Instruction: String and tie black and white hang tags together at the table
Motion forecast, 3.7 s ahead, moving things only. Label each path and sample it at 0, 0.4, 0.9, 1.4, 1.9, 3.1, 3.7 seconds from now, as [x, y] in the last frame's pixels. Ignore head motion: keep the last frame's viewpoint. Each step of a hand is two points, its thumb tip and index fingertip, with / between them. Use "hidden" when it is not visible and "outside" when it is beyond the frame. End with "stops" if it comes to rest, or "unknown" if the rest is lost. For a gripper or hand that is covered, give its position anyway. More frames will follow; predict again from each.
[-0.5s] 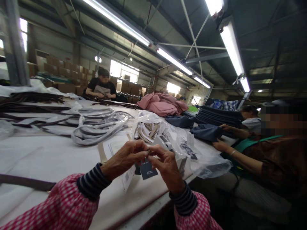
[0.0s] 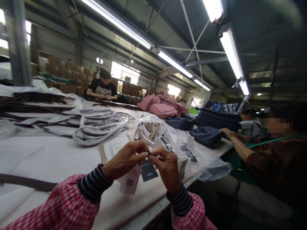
strung bunch of hang tags: [138, 175] [137, 175] [144, 175] [136, 182] [137, 179] [139, 175] [138, 175]
left hand: [151, 155]/[149, 157] [149, 152]/[148, 154] [151, 153]/[149, 154] [151, 151]/[147, 153] [153, 153]/[150, 155] [153, 155]/[152, 161] [151, 159]/[153, 163]
right hand: [149, 156]/[150, 160] [151, 153]/[150, 156] [151, 151]/[147, 151] [151, 152]/[147, 154] [154, 154]/[154, 156] [156, 158]/[155, 159] [156, 160]/[156, 161]

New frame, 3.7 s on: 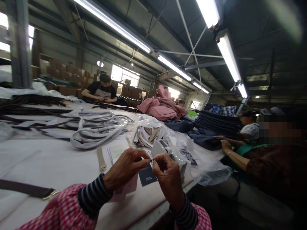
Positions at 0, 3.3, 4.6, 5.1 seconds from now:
strung bunch of hang tags: [137, 180] [196, 148] [190, 146] [190, 146]
right hand: [155, 163]/[155, 164] [196, 148]/[198, 148] unknown

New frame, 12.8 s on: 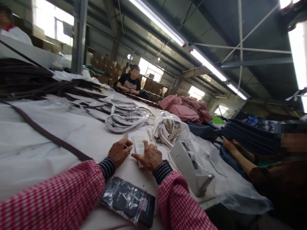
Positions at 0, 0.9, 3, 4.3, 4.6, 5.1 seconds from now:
banded stack of white tags: [140, 147] [150, 144] [142, 157] [143, 165] [145, 164] [145, 166]
short beige webbing strip: [126, 137] [117, 141] hidden [114, 147] stops
left hand: [131, 147]/[132, 147] [140, 145]/[137, 143] unknown
right hand: [134, 154]/[144, 143] [152, 138]/[150, 143] [142, 175]/[148, 154] [147, 169]/[148, 159] [146, 171]/[148, 159] [145, 171]/[146, 162]

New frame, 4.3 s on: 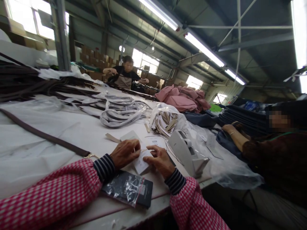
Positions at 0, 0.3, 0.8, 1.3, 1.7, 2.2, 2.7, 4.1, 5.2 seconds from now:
banded stack of white tags: [138, 155] [142, 152] [145, 155] [138, 158] [136, 161] [136, 160] [132, 163] stops
black tags with white barcode tag: [156, 146] [156, 146] [156, 146] [160, 150] [160, 142] [160, 151] [168, 142] [145, 163] [151, 163]
left hand: [139, 151]/[138, 153] [141, 153]/[138, 153] [139, 146]/[135, 151] [138, 148]/[135, 151] [139, 148]/[135, 151] [138, 148]/[134, 152] [137, 148]/[134, 152] [139, 146]/[133, 150] [136, 154]/[132, 153]
right hand: [144, 159]/[145, 150] [144, 160]/[145, 149] [143, 161]/[144, 153] [161, 160]/[165, 156] [165, 156]/[164, 152] [158, 159]/[163, 153] [175, 150]/[169, 139] [153, 176]/[147, 170] [163, 172]/[160, 174]

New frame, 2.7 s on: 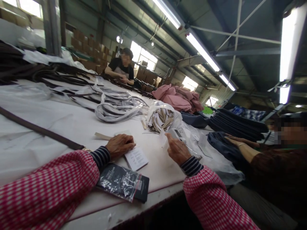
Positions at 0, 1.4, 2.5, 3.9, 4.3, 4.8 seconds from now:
black tags with white barcode tag: [165, 140] [142, 159] [149, 159] [149, 157] [150, 161] [151, 149]
right hand: [171, 148]/[165, 137] [149, 172]/[144, 166] [159, 168]/[156, 170] [164, 167]/[159, 166] [164, 173]/[158, 169] [152, 159]/[150, 152]

